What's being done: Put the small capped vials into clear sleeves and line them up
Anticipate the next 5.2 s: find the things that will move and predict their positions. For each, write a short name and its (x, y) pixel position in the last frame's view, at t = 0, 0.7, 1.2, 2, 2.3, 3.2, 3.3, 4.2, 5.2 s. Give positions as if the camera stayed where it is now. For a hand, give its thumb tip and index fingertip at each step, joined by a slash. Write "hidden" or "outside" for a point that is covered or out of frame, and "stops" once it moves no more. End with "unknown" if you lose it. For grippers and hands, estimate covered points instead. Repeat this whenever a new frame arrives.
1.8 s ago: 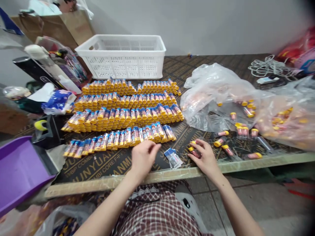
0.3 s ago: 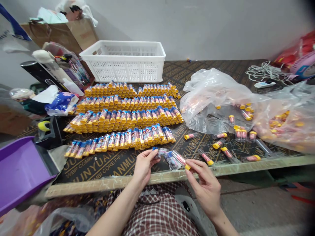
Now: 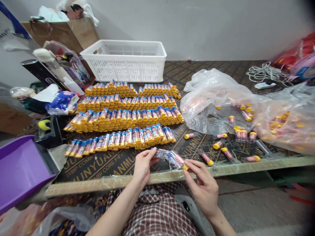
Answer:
yellow-capped pink vial: (179, 161) (173, 177) (175, 178) hidden hidden hidden hidden hidden hidden
clear sleeve with blue top: (161, 154) (170, 170) (173, 171) hidden hidden hidden hidden hidden hidden
yellow-capped pink vial: (190, 136) (190, 136) (190, 136) (185, 144) (194, 149) (193, 156) (192, 159) (170, 166) (173, 178)
clear sleeve with blue top: hidden hidden hidden hidden hidden (169, 155) (163, 153) (162, 158) (171, 172)
left hand: (158, 148)/(158, 153) (174, 167)/(173, 167) (178, 170)/(175, 169) (123, 130)/(117, 130) (166, 155)/(164, 156) (168, 155)/(163, 155) (167, 157)/(160, 150) (164, 154)/(161, 152) (178, 172)/(176, 170)
right hand: (186, 173)/(183, 163) (178, 183)/(174, 157) (178, 186)/(177, 159) (189, 147)/(187, 143) (195, 146)/(195, 143) (192, 158)/(193, 146) (192, 162)/(190, 158) (179, 174)/(172, 168) (177, 186)/(175, 158)

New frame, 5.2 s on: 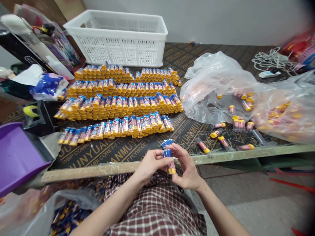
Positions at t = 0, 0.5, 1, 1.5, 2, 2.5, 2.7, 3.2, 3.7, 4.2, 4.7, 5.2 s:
yellow-capped pink vial: (171, 165) (138, 153) hidden hidden hidden hidden hidden hidden hidden hidden hidden hidden
clear sleeve with blue top: (169, 159) (138, 147) (104, 125) hidden hidden hidden hidden hidden hidden hidden hidden hidden
yellow-capped pink vial: (203, 146) (203, 146) (203, 146) (187, 142) (191, 142) (190, 143) (190, 145) (178, 149) (170, 151) (163, 155) (170, 163) (169, 163)
clear sleeve with blue top: hidden hidden hidden hidden hidden hidden (165, 145) (159, 141) (159, 143) (161, 147) (169, 157) (169, 157)
left hand: (175, 160)/(174, 157) (144, 147)/(140, 148) (112, 120)/(105, 121) (165, 146)/(162, 147) (163, 143)/(162, 147) (161, 146)/(162, 147) (161, 146)/(160, 148) (156, 137)/(154, 138) (153, 135)/(152, 139) (163, 145)/(159, 140) (173, 157)/(170, 159) (172, 157)/(170, 160)
right hand: (174, 172)/(173, 146) (188, 144)/(195, 126) unknown

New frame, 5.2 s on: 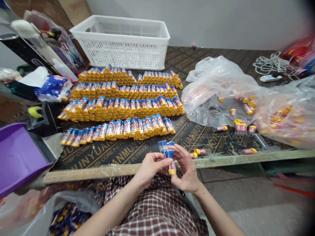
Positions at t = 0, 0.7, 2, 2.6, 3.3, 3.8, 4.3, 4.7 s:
yellow-capped pink vial: (193, 155) (197, 154) (187, 148) (177, 151) (168, 157) (170, 165) (168, 164) hidden
clear sleeve with blue top: hidden hidden (159, 150) (157, 142) (160, 147) (168, 160) (166, 158) (118, 123)
left hand: (174, 160)/(171, 163) (103, 125)/(100, 130) (153, 150)/(155, 149) (156, 140)/(154, 141) (162, 145)/(159, 142) (174, 161)/(174, 158) (173, 159)/(171, 157) (130, 123)/(121, 116)
right hand: (172, 173)/(175, 146) (189, 155)/(188, 152) (186, 150)/(184, 146) (182, 160)/(180, 153) (175, 162)/(170, 153) (174, 172)/(171, 147) (171, 171)/(173, 145) (188, 153)/(192, 138)

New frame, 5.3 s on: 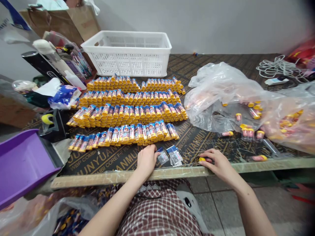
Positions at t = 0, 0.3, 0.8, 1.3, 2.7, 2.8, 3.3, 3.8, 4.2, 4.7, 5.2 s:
yellow-capped pink vial: (206, 160) (209, 151) (184, 158) (171, 164) (172, 172) (170, 171) hidden hidden hidden hidden hidden
clear sleeve with blue top: (162, 156) (163, 156) (162, 152) (163, 154) (171, 165) (168, 164) (93, 134) hidden hidden hidden hidden
left hand: (160, 153)/(158, 153) (161, 152)/(156, 152) (160, 147)/(158, 149) (156, 145)/(155, 148) (175, 164)/(170, 165) (173, 163)/(169, 163) (103, 132)/(98, 135) (133, 141)/(131, 140) (174, 152)/(172, 151) (171, 153)/(171, 156) (169, 156)/(169, 156)
right hand: (199, 160)/(198, 157) (204, 152)/(206, 149) (190, 166)/(188, 158) (179, 174)/(175, 164) (176, 180)/(181, 150) (175, 179)/(182, 149) (184, 164)/(189, 144) (230, 129)/(237, 124) (238, 122)/(246, 125) (202, 142)/(208, 141) (188, 156)/(189, 154)

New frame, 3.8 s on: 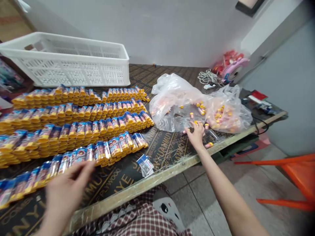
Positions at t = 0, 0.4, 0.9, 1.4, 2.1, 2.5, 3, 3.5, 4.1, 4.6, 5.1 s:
yellow-capped pink vial: hidden hidden hidden (161, 161) (156, 163) (149, 167) (135, 177) (139, 183) (142, 188) (108, 186) hidden
clear sleeve with blue top: hidden hidden hidden (142, 163) (131, 164) (130, 165) (128, 169) (136, 176) (139, 181) (106, 178) hidden
yellow-capped pink vial: hidden hidden hidden hidden (164, 152) (164, 152) (164, 152) (164, 152) (164, 152) (164, 152) (159, 157)
left hand: (88, 166)/(88, 164) (142, 162)/(141, 161) (140, 164)/(141, 167) (138, 167)/(138, 168) (129, 162)/(128, 162) (124, 161)/(126, 165) (129, 165)/(125, 163) (139, 174)/(142, 174) (144, 179)/(144, 183) (107, 175)/(108, 181) unknown
right hand: (185, 127)/(189, 122) (190, 120)/(196, 121) (167, 143)/(172, 141) (156, 161)/(157, 159) (158, 168)/(157, 161) (153, 176)/(152, 169) (146, 184)/(139, 183) (148, 185)/(144, 162) (148, 195)/(143, 165) (148, 172)/(150, 147) (160, 153)/(160, 150)

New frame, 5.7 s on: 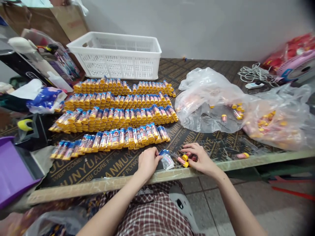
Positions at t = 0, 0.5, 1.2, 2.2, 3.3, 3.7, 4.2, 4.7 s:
yellow-capped pink vial: (188, 157) (191, 146) (170, 161) (166, 175) hidden hidden hidden hidden
clear sleeve with blue top: (163, 155) (160, 153) (154, 153) (164, 167) (121, 133) hidden hidden hidden
yellow-capped pink vial: (183, 162) (183, 162) (183, 162) (183, 162) (183, 162) (183, 161) (184, 155) (181, 154)
left hand: (162, 157)/(159, 158) (162, 154)/(155, 152) (149, 148)/(150, 152) (169, 168)/(167, 167) (135, 131)/(129, 130) (161, 155)/(158, 156) (159, 156)/(159, 158) (159, 156)/(153, 151)
right hand: (191, 159)/(181, 152) (187, 150)/(184, 140) (175, 170)/(174, 163) (170, 183)/(168, 157) (190, 159)/(187, 150) (179, 162)/(183, 160) (181, 157)/(182, 155) (186, 161)/(185, 154)

